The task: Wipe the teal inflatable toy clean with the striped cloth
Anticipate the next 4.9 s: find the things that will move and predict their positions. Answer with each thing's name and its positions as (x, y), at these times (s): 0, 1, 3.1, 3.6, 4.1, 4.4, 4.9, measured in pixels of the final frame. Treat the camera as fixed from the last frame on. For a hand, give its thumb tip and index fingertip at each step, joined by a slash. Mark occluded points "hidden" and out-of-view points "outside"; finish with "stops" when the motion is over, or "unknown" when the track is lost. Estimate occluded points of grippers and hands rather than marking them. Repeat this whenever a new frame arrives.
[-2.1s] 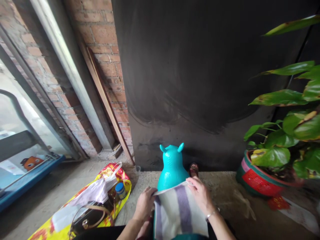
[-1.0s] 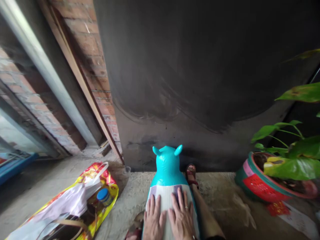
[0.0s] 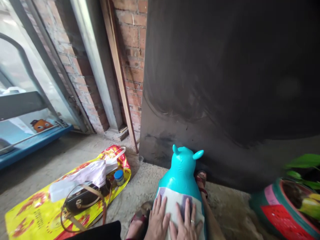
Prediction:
white and purple striped cloth: (176, 212) (173, 212) (174, 218) (174, 205) (180, 218) (181, 198) (182, 210)
left hand: (167, 213)/(165, 198) (165, 214)/(161, 201) (163, 223)/(160, 208) (164, 208)/(161, 196) unknown
right hand: (172, 218)/(177, 204) (167, 220)/(168, 203) unknown

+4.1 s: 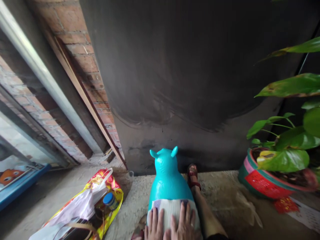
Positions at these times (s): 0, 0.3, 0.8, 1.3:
white and purple striped cloth: (171, 218) (172, 199) (175, 210) (178, 206)
right hand: (177, 186)/(180, 176) (173, 188)/(178, 176) (180, 210)/(186, 201) unknown

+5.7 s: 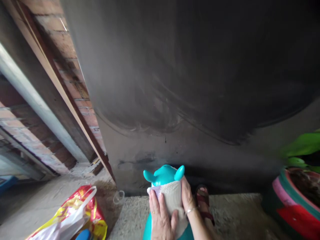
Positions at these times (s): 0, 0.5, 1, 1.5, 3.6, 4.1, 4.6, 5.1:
white and purple striped cloth: (170, 202) outside outside outside outside outside outside outside
left hand: (171, 209)/(162, 196) outside/(166, 239) outside outside outside unknown

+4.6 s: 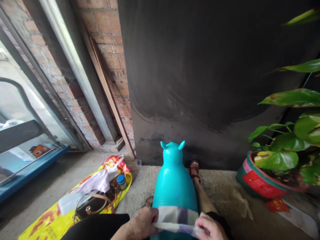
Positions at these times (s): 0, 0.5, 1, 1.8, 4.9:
white and purple striped cloth: (175, 219) (177, 168) (174, 201) (171, 186) (171, 190)
left hand: (155, 231)/(153, 226) (157, 169)/(154, 169) (155, 212)/(154, 213) (166, 183)/(161, 175) (167, 197)/(163, 186)

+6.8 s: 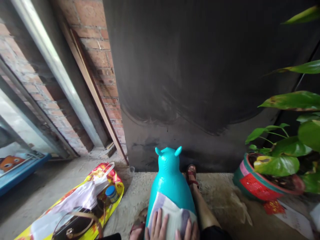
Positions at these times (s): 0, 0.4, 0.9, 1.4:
white and purple striped cloth: (171, 217) (169, 212) (170, 229) (170, 225)
left hand: (163, 230)/(160, 210) (169, 225)/(163, 204) outside/(162, 226) outside/(163, 220)
right hand: (176, 217)/(181, 209) (176, 210)/(184, 200) (177, 232)/(187, 219) (173, 227)/(184, 210)

